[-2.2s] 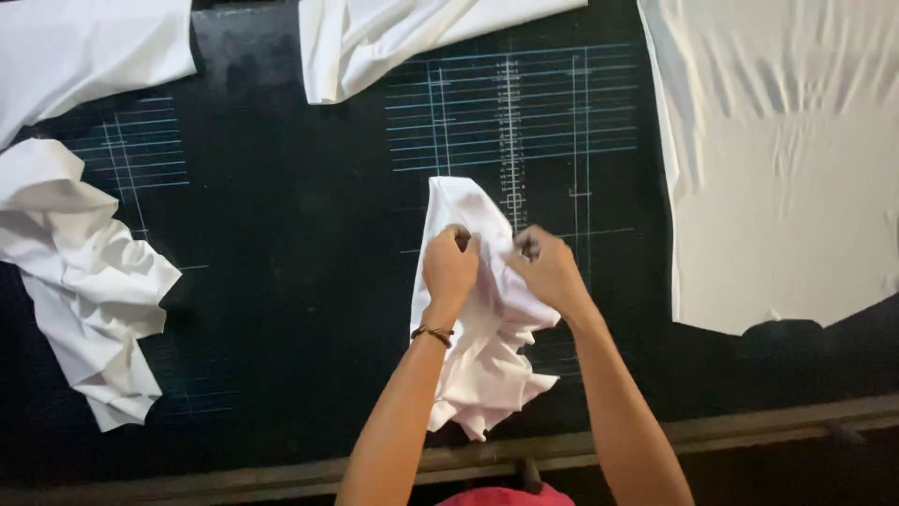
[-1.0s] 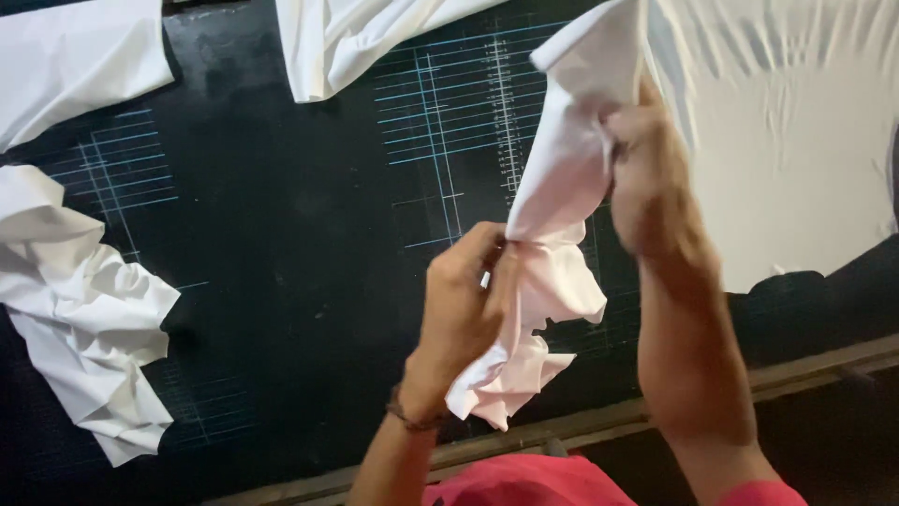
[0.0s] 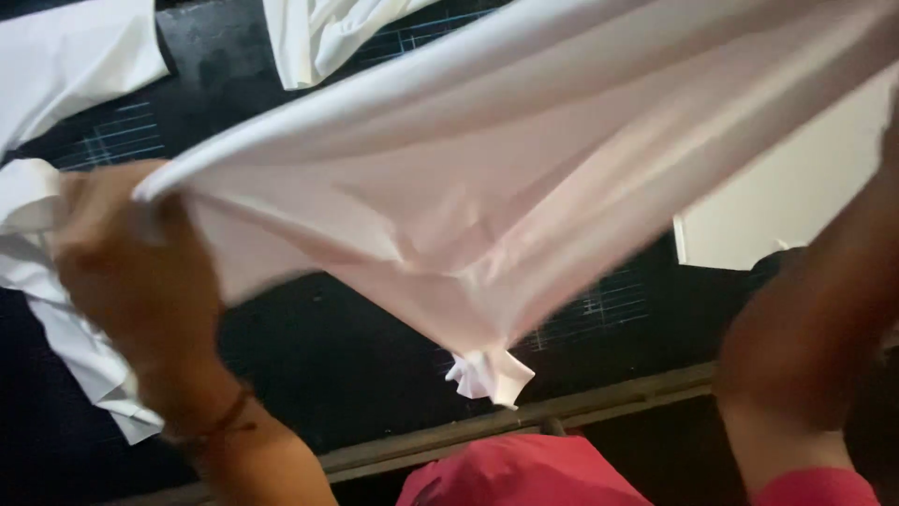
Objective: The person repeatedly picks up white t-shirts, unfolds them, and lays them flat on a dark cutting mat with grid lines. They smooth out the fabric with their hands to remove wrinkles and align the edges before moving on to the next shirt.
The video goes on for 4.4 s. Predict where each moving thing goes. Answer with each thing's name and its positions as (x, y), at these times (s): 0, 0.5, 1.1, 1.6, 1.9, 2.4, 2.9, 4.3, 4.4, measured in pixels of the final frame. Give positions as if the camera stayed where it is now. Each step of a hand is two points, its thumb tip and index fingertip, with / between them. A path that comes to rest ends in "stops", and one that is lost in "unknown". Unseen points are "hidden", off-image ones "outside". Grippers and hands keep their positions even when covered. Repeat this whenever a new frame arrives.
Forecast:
white t-shirt panel: (492, 190) (438, 182) (458, 205) (480, 117) (487, 60) (499, 79) (469, 115) (481, 162) (477, 163)

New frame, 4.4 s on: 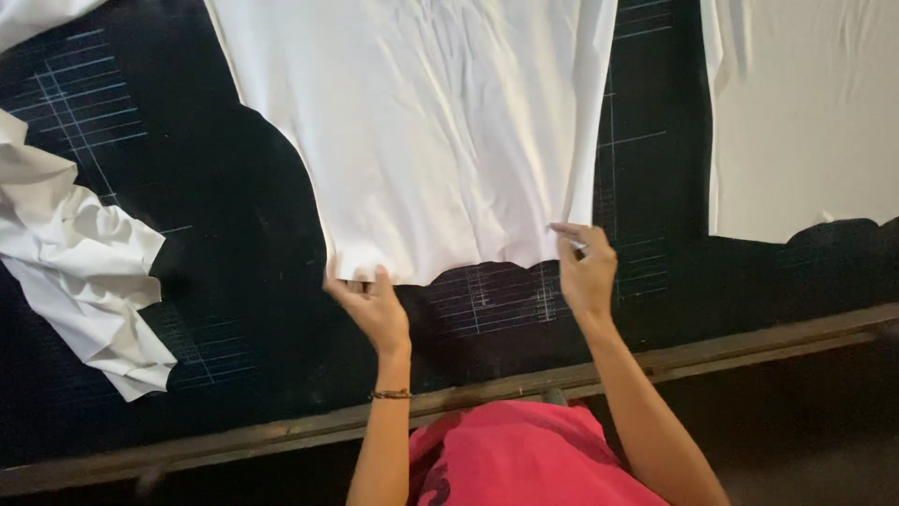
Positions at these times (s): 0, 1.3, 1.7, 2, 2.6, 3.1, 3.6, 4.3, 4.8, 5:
white t-shirt panel: (435, 119) (434, 145) (441, 147) (439, 147) (430, 142) stops
left hand: (379, 270)/(342, 261) (414, 308)/(393, 290) (405, 298)/(397, 290) (393, 300)/(394, 298) (434, 264)/(429, 267) (467, 256)/(452, 216) (533, 296)/(542, 266) (441, 248)/(422, 213) stops
right hand: (562, 243)/(555, 229) (546, 280)/(566, 255) (555, 275)/(562, 263) (557, 278)/(562, 273) (500, 244)/(505, 225) (497, 248)/(514, 202) (534, 243)/(551, 209) (453, 257)/(448, 212) (488, 265)/(495, 207) (497, 218)/(513, 166)

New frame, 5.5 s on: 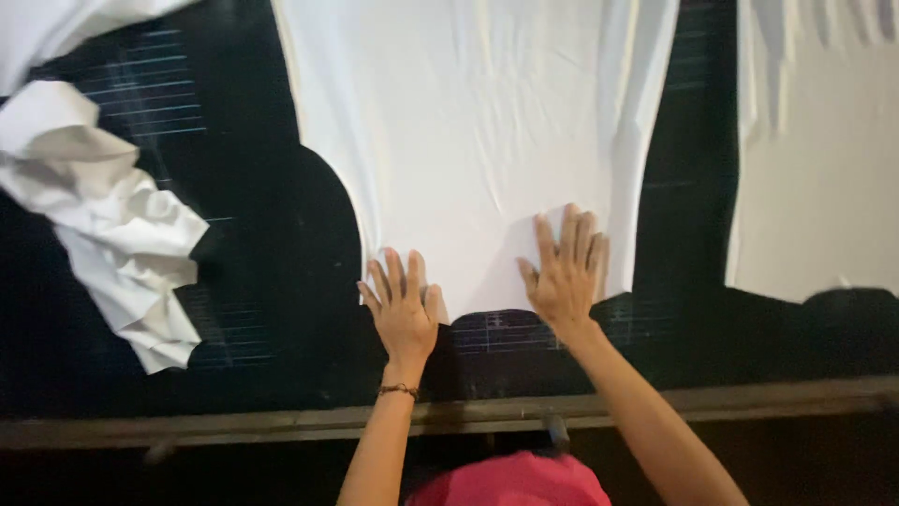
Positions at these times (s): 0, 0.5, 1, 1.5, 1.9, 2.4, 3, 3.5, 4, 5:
white t-shirt panel: (112, 218) (112, 218) (112, 218) (112, 218) (443, 193) (349, 156) (322, 203) (318, 258) (342, 278) (410, 133)
left hand: (435, 279)/(414, 248) (427, 325)/(413, 287) (379, 349)/(364, 326) (392, 359)/(394, 338) (374, 271)/(378, 247) (348, 224)/(342, 212) (291, 175)/(280, 162) (97, 159)/(121, 139) (119, 236)/(178, 208) outside/(21, 141)
right hand: (517, 253)/(536, 210) (445, 280)/(451, 239) (417, 324)/(436, 283) (445, 265)/(449, 244) (379, 193)/(381, 173) (420, 198)/(414, 201) (472, 205)/(464, 201) (278, 353)/(295, 344) (451, 237)/(441, 244) unknown

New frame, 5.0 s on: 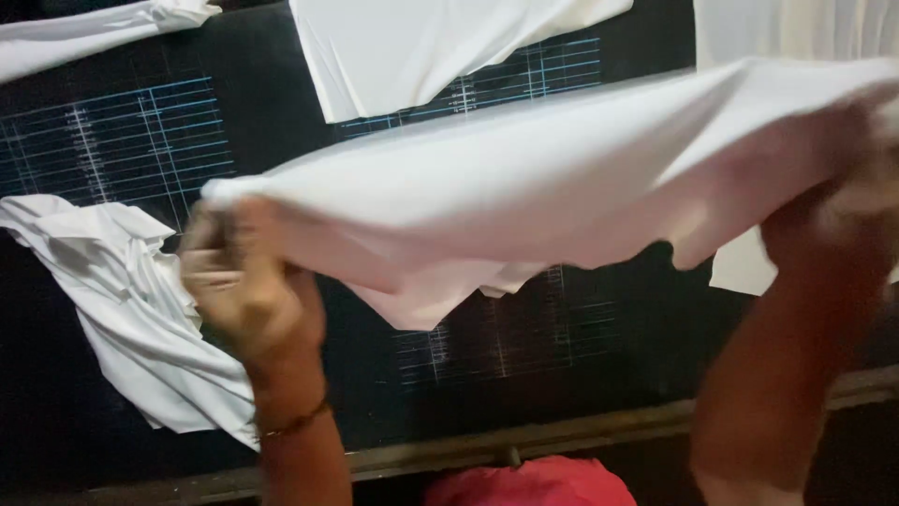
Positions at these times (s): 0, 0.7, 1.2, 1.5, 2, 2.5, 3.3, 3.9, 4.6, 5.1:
white t-shirt panel: (520, 190) (487, 126) outside (452, 104) (461, 94) (452, 179) (512, 188) (516, 198) stops
left hand: (258, 202)/(265, 219) outside outside (295, 151)/(293, 152) (284, 184)/(303, 195) (293, 290)/(301, 294) (432, 295)/(400, 274) (441, 327)/(408, 304) (443, 339)/(415, 316) (455, 338)/(418, 317)

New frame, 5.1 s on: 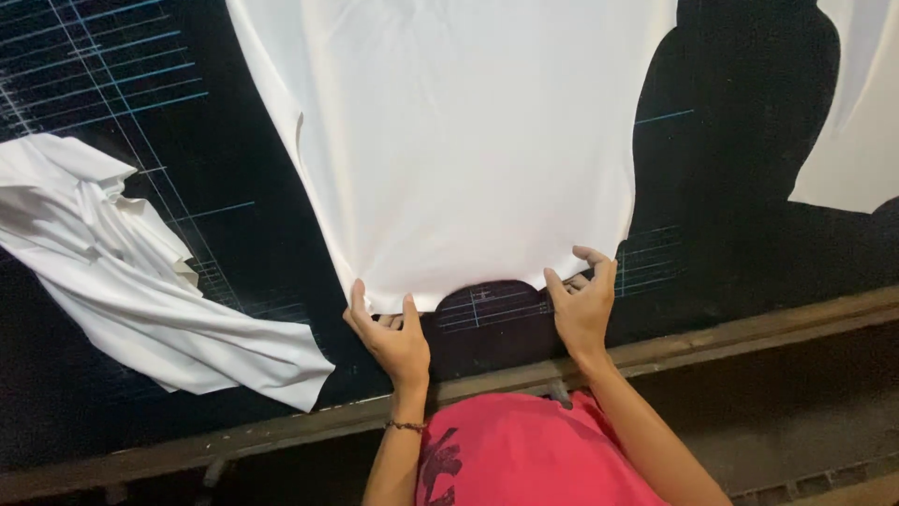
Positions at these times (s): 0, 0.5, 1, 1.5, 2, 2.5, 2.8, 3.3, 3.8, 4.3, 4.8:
white t-shirt panel: (461, 141) (463, 139) (461, 146) (472, 141) (470, 147) (470, 159) (468, 154) (465, 160) (444, 142) stops
left hand: (403, 301)/(358, 284) (398, 313)/(361, 294) (363, 303)/(331, 293) (364, 308)/(338, 302) (363, 310)/(344, 306) (360, 310)/(345, 307) (359, 308)/(346, 306) (350, 311)/(341, 315) (384, 284)/(375, 280) (461, 255)/(444, 217) (518, 236)/(510, 192)
right hand: (552, 272)/(575, 257) (565, 279)/(589, 266) (625, 233)/(633, 235) (633, 253)/(629, 250) (634, 250)/(627, 247) (632, 253)/(624, 251) (632, 252)/(623, 249) (629, 251)/(621, 248) (578, 243)/(587, 223) (474, 255)/(477, 207) (536, 234)/(562, 184)

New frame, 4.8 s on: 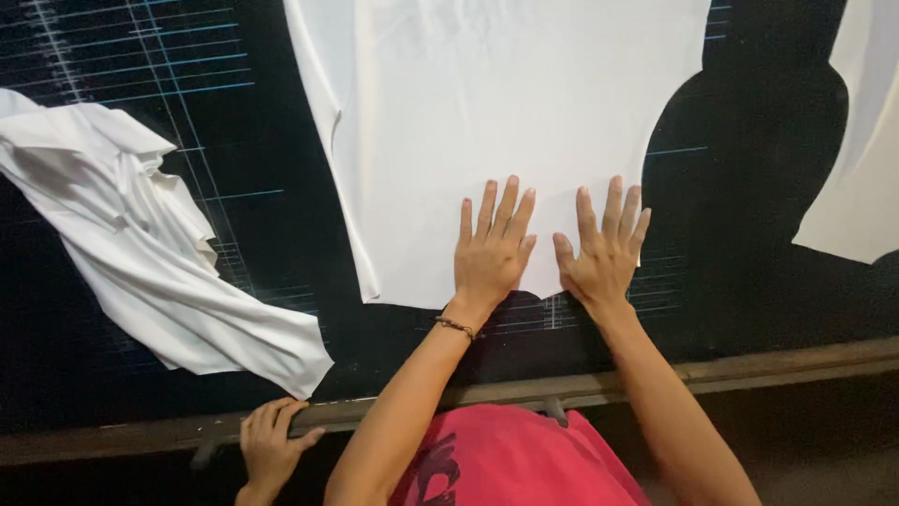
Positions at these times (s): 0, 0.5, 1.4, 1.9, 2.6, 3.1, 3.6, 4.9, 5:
left hand: (534, 237)/(531, 193) (422, 244)/(396, 205) (411, 194)/(392, 149) (401, 199)/(384, 152) (395, 183)/(378, 140) (503, 248)/(495, 204) (446, 193)/(428, 145) (411, 296)/(404, 262) (412, 312)/(403, 279)
right hand: (552, 237)/(581, 190) (553, 230)/(581, 186) (470, 176)/(487, 122) (417, 231)/(434, 189) (559, 232)/(596, 197) (569, 231)/(607, 199) (477, 200)/(493, 149) (510, 218)/(534, 178) (495, 224)/(524, 183)

